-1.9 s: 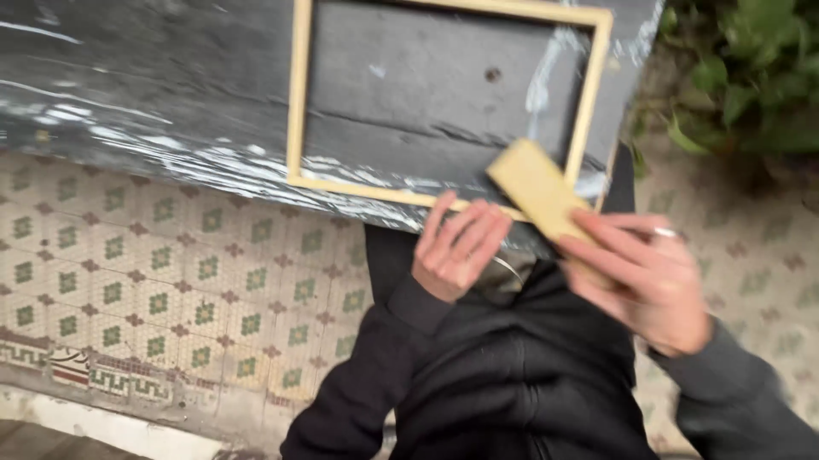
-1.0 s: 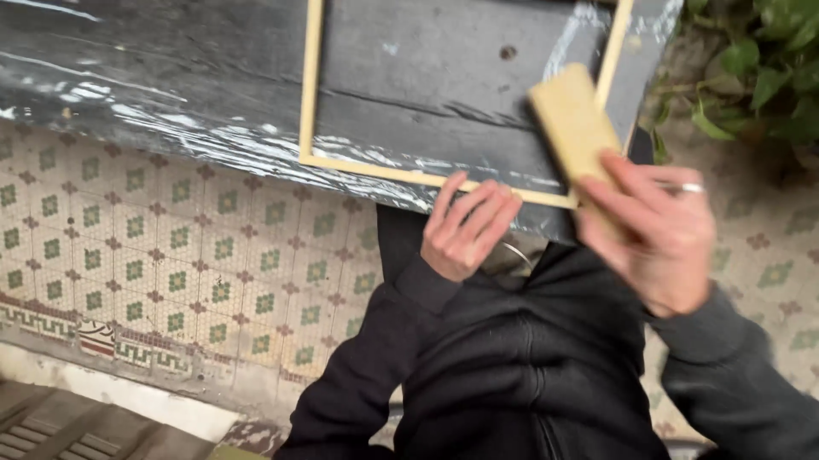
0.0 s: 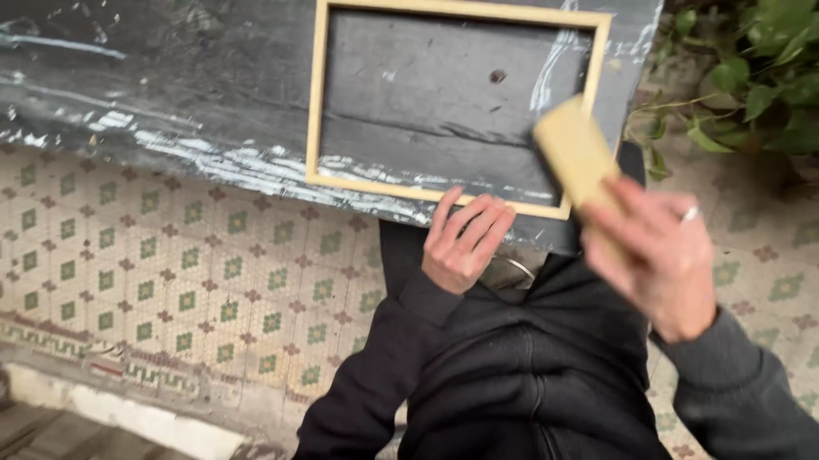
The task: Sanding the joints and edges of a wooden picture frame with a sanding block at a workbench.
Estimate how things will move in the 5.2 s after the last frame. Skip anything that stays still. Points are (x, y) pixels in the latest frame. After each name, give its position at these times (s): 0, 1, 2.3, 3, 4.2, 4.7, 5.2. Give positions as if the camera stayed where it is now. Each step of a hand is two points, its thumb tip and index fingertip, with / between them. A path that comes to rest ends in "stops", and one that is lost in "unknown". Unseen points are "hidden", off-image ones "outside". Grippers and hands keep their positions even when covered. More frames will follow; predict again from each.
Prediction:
wooden sanding block: (591, 176) (538, 174) (576, 200) (578, 164) (532, 195) (544, 178) (684, 178)
wooden picture frame: (454, 105) (445, 93) (444, 106) (443, 105) (435, 100) (445, 99) (443, 100)
left hand: (493, 220)/(505, 203) (492, 221)/(505, 202) (487, 225)/(500, 205) (487, 225)/(498, 210) (486, 230)/(498, 212) (485, 230)/(496, 214) (542, 257)/(520, 208)
right hand: (577, 243)/(572, 209) (558, 237)/(553, 202) (583, 256)/(567, 218) (585, 240)/(576, 202) (574, 252)/(562, 215) (572, 251)/(559, 209) (666, 259)/(687, 214)

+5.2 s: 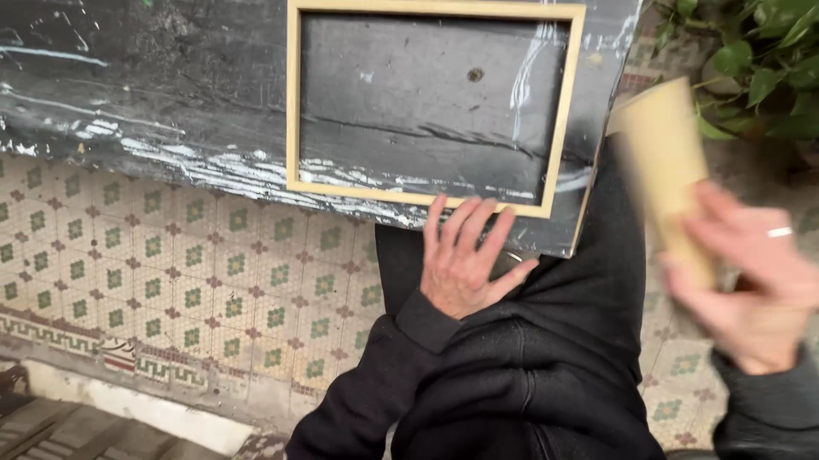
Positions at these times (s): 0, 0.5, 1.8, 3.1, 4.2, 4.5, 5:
wooden sanding block: (671, 183) (683, 223) (557, 175) (570, 201) (577, 191) (577, 175) (573, 192)
wooden picture frame: (430, 106) (426, 97) (461, 85) (471, 86) (475, 81) stops
left hand: (533, 262)/(508, 213) (560, 272)/(540, 220) (475, 235)/(495, 213) (501, 241)/(503, 217) stops
right hand: (654, 264)/(673, 219) (680, 267)/(707, 222) (560, 239)/(565, 200) (581, 250)/(577, 218) (580, 247)/(580, 214) stops

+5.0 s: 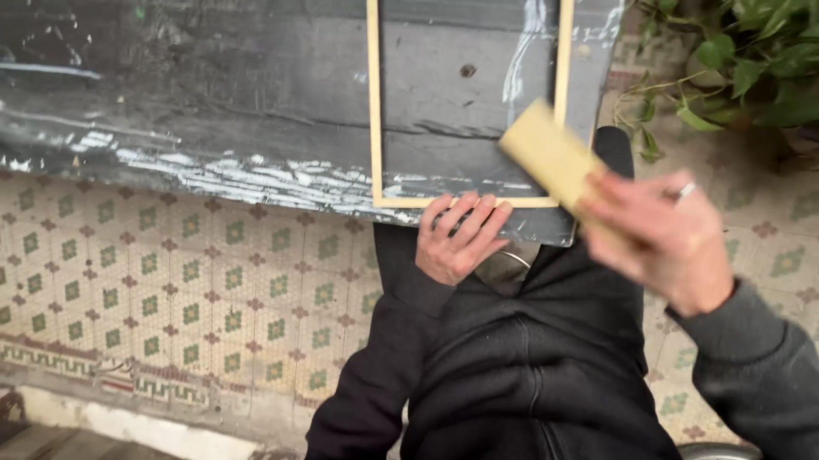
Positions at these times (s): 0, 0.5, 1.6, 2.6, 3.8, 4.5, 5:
wooden sanding block: (572, 176) (545, 197) (538, 196) (561, 177) (553, 154) (531, 191) (533, 158)
right hand: (579, 226)/(581, 192) (570, 242)/(569, 209) (562, 238)/(556, 207) (566, 225)/(565, 193) (564, 224)/(562, 187) (557, 242)/(550, 210) (559, 225)/(551, 189)

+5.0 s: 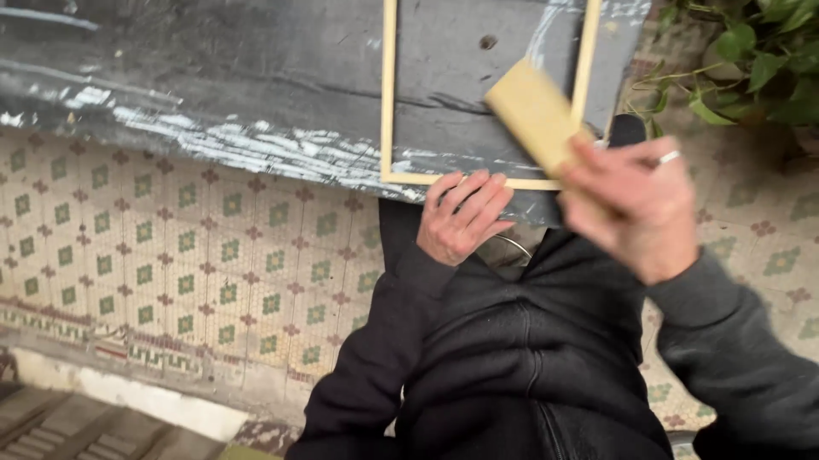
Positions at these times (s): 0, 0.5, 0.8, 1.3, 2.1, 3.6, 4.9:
wooden sanding block: (553, 138) (593, 137) (588, 128) (576, 175) (544, 177) (708, 247) (528, 119)
wooden picture frame: (486, 49) (491, 40) (493, 40) (489, 40) (481, 40) (462, 32) (462, 61)
left hand: (507, 216)/(506, 190) (507, 215)/(506, 189) (508, 214)/(507, 186) (507, 211)/(505, 184) (506, 210)/(504, 182) (556, 221)/(537, 165) (478, 194)/(492, 179)
right hand: (573, 209)/(570, 171) (592, 204)/(597, 169) (583, 197)/(586, 161) (592, 222)/(588, 188) (574, 229)/(566, 194) (728, 306)/(719, 284) (549, 206)/(545, 168)

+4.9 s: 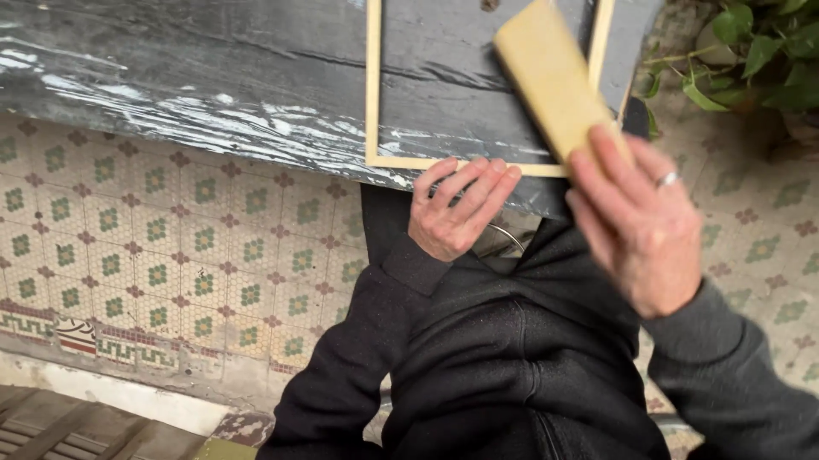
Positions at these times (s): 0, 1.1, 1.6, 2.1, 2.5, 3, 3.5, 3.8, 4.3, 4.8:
wooden sanding block: (564, 97) (576, 127) (547, 113) (578, 107) (576, 172) (546, 148) (552, 114) (537, 124) (597, 118) (586, 165)
wooden picture frame: (484, 26) (482, 21) (489, 20) (494, 18) (491, 18) (482, 18) (486, 15) (480, 22) (499, 15) (494, 11)
left hand: (496, 186)/(514, 169) (495, 190)/(516, 170) (498, 196)/(519, 171) (496, 197)/(518, 175) (492, 189)/(511, 170) (491, 198)/(512, 173) (492, 197)/(513, 173) (490, 195)/(510, 174) (488, 192)/(498, 180) (484, 185)/(489, 185)
right hand: (583, 200)/(584, 156) (602, 214)/(600, 176) (589, 209)/(582, 170) (598, 209)/(588, 169) (624, 231)/(613, 194) (595, 224)/(585, 186) (586, 202)/(581, 164) (581, 211)/(576, 176) (606, 204)/(604, 168) (628, 216)/(627, 186)

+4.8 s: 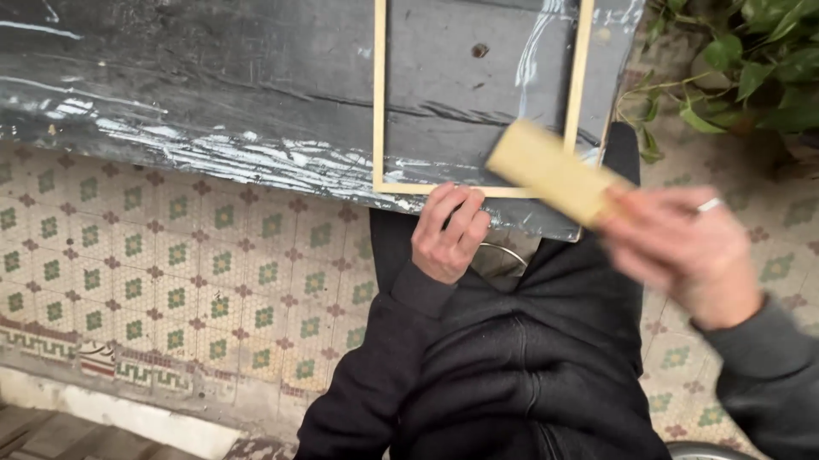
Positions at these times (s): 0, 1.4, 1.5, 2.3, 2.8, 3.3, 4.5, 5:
wooden sanding block: (569, 187) (547, 197) (586, 140) (573, 174) (534, 190) (521, 166) (525, 195) (511, 178)
wooden picture frame: (479, 55) (478, 57) (483, 51) (480, 56) (471, 51) (466, 60) (465, 57) (461, 64)
left hand: (477, 207)/(481, 206) (478, 209)/(477, 208) (480, 213)/(481, 210) (477, 210)/(480, 208) (473, 207)/(476, 201) (473, 219)/(474, 217) (470, 215)/(469, 214) (473, 222)/(469, 221)
right hand: (612, 233)/(606, 205) (604, 249)/(593, 219) (594, 222)/(591, 190) (592, 233)/(591, 203) (587, 241)/(586, 208) (572, 242)/(568, 204) (580, 249)/(577, 219) (565, 244)/(559, 208)

